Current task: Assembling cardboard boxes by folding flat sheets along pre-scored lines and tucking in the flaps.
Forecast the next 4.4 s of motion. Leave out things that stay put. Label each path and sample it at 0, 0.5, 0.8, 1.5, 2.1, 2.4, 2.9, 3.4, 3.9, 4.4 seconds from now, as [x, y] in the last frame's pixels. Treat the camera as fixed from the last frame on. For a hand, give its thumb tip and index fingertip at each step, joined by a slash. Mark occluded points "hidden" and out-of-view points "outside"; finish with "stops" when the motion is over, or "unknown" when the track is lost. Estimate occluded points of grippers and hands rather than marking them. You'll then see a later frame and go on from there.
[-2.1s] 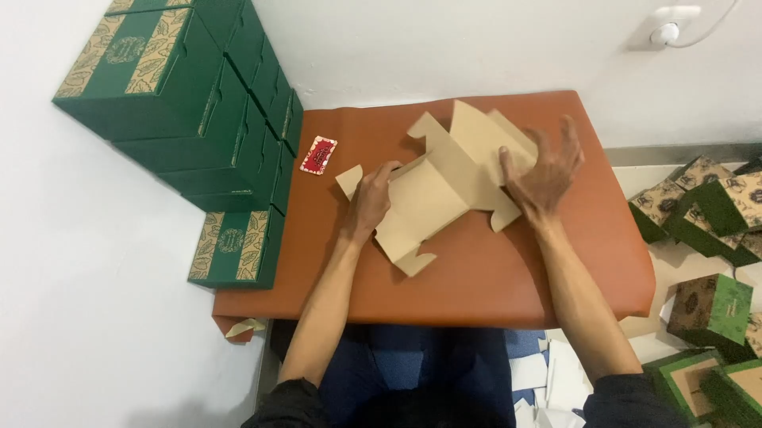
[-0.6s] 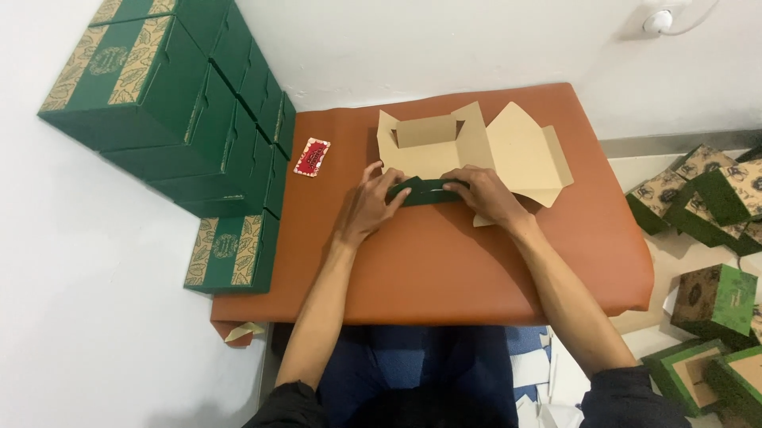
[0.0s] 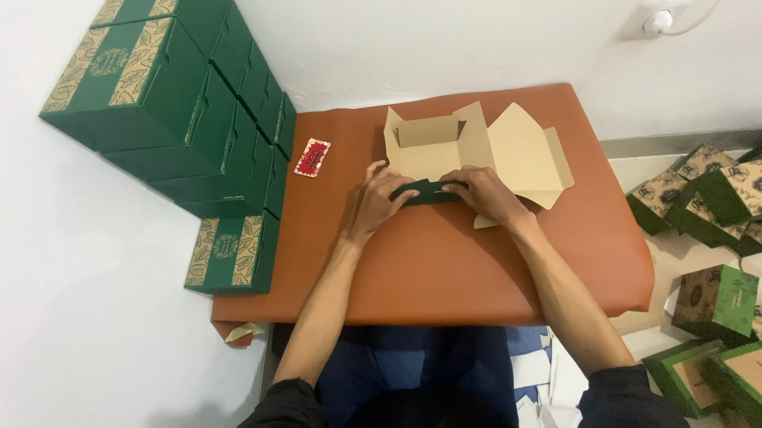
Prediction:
green cardboard box with leaf pattern: [452, 160] [451, 159] [452, 161] [446, 158] [443, 157] [443, 156] [446, 155] [446, 163] [433, 169] [425, 158]
left hand: [416, 190]/[412, 185] [422, 192]/[418, 188] [422, 191]/[419, 185] [422, 194]/[422, 178] [422, 195]/[422, 179] [423, 194]/[421, 188] [429, 199]/[428, 188] [380, 162]/[399, 150] [389, 185]/[407, 178] [416, 189]/[413, 188]
right hand: [450, 189]/[441, 184] [497, 176]/[468, 161] [512, 212]/[472, 180] [455, 187]/[455, 180] [445, 195]/[456, 187] [445, 192]/[452, 180] [441, 192]/[441, 188] [485, 179]/[478, 174] [489, 159]/[473, 159] [455, 213]/[440, 193]

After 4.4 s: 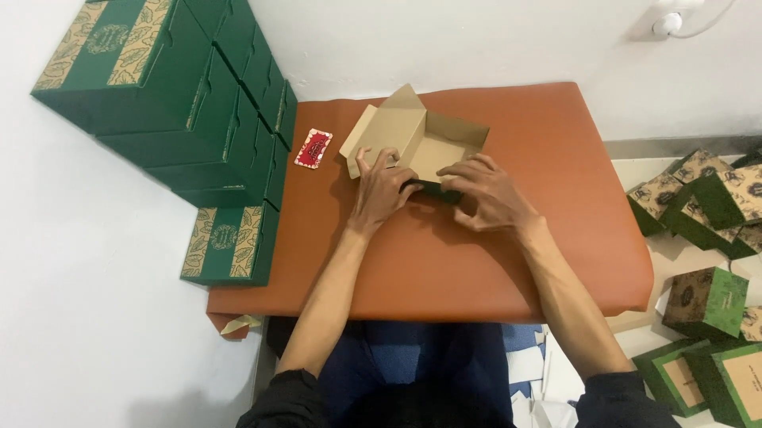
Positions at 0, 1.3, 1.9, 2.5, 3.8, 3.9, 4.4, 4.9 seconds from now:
green cardboard box with leaf pattern: [429, 152] [434, 149] [426, 151] [423, 153] [435, 173] [434, 170] stops
left hand: [418, 183]/[415, 182] [433, 190]/[436, 170] [409, 185]/[412, 182] [424, 183]/[413, 177] [384, 187]/[407, 169] [362, 158]/[370, 139] [324, 159]/[315, 149] [322, 150]/[320, 158]
right hand: [457, 209]/[443, 188] [455, 184]/[463, 178] [445, 193]/[453, 177] [443, 197]/[451, 179] [468, 170]/[480, 181] [466, 176]/[469, 175] [467, 171]/[464, 168] [463, 171]/[465, 178]

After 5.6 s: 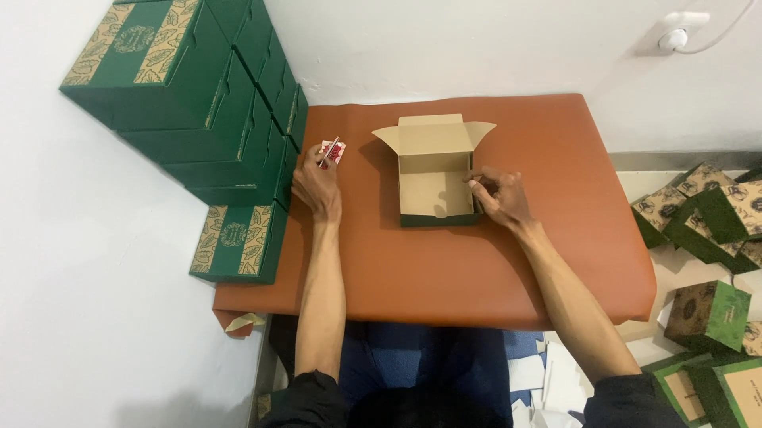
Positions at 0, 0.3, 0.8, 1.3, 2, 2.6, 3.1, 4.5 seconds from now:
red card with patterned border: [330, 150] [341, 143] [443, 196] [443, 196] [443, 196] [443, 196] [443, 196] hidden
left hand: [325, 159]/[321, 148] [335, 156]/[337, 145] [413, 168]/[419, 160] [390, 153]/[389, 132] [391, 155]/[392, 153] [407, 174]/[416, 152] [410, 178]/[416, 154] [404, 205]/[414, 166]
right hand: [470, 179]/[475, 191] [470, 180]/[469, 186] [472, 176]/[474, 157] [480, 160]/[481, 131] [504, 152]/[502, 147] [485, 172]/[482, 145] [483, 176]/[482, 152] [492, 198]/[476, 168]

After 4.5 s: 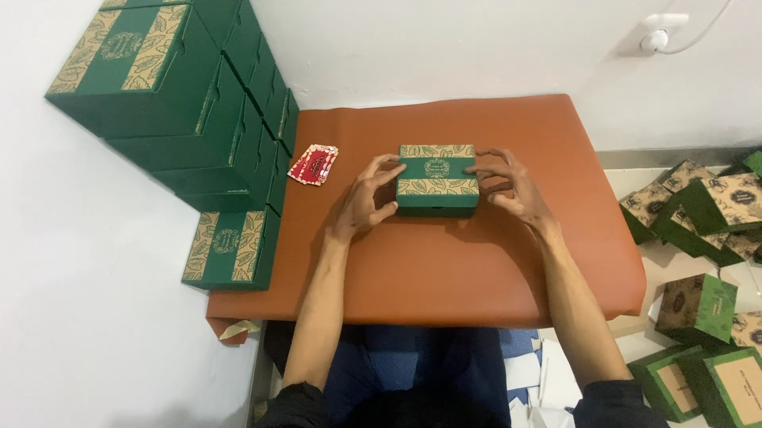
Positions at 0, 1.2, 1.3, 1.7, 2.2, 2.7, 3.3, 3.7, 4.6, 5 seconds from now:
green cardboard box with leaf pattern: [437, 178] [435, 179] [434, 179] [435, 179] [274, 231] [210, 234] [201, 237] [204, 237] [209, 244] [209, 244]
left hand: [398, 207]/[407, 168] [407, 192]/[415, 183] [412, 202]/[414, 183] [414, 208]/[413, 182] [302, 285]/[282, 252] [269, 275]/[213, 257] [272, 278]/[203, 270] [277, 284]/[211, 274] [367, 290]/[339, 268] [365, 296]/[340, 273]
right hand: [484, 197]/[467, 168] [458, 204]/[454, 190] [454, 215]/[450, 188] [463, 206]/[457, 181] [331, 223]/[316, 209] [259, 227]/[259, 216] [262, 249]/[250, 225] [267, 255]/[251, 229] [652, 273]/[633, 262] [625, 313]/[633, 326]

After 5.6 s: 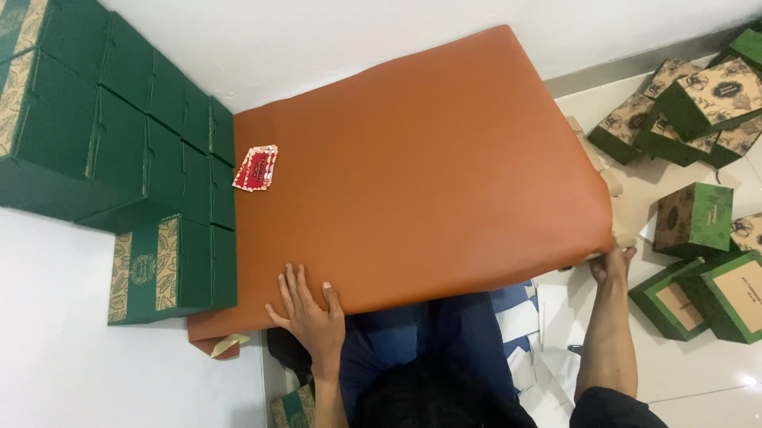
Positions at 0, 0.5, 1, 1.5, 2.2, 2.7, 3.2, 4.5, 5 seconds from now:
stack of flat cardboard box sheets: [610, 214] [683, 148] [692, 141] [703, 132] [631, 191] [554, 180] [514, 133] [523, 116] [523, 116]
flat die-cut cardboard box sheet: hidden hidden hidden hidden hidden hidden hidden [523, 110] [498, 118]
right hand: [602, 229]/[623, 234] [707, 166]/[748, 144] unknown

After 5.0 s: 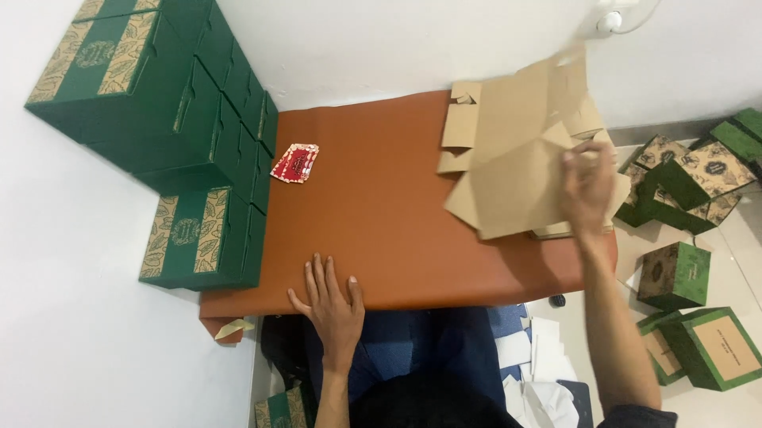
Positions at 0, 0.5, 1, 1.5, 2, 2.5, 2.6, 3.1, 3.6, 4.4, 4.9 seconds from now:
flat die-cut cardboard box sheet: [524, 149] [400, 196] [384, 199] [396, 176] [396, 168] stops
left hand: [354, 279]/[330, 259] [353, 278]/[329, 258] [370, 256]/[348, 230] [376, 221]/[364, 191] [368, 205]/[369, 175] [370, 190]/[372, 173] [369, 183]/[371, 170] [365, 192]/[367, 168] [352, 172]/[339, 188] [391, 211]/[393, 205] [370, 210]/[365, 206]
right hand: [568, 153]/[577, 149] [454, 208]/[463, 201] [450, 212]/[445, 211] [450, 207]/[447, 191] [432, 183]/[441, 177] [448, 193]/[438, 190] [448, 195]/[438, 189] [434, 196]/[430, 186] [422, 206]/[428, 199] [416, 217]/[422, 200] [449, 201]/[440, 201]

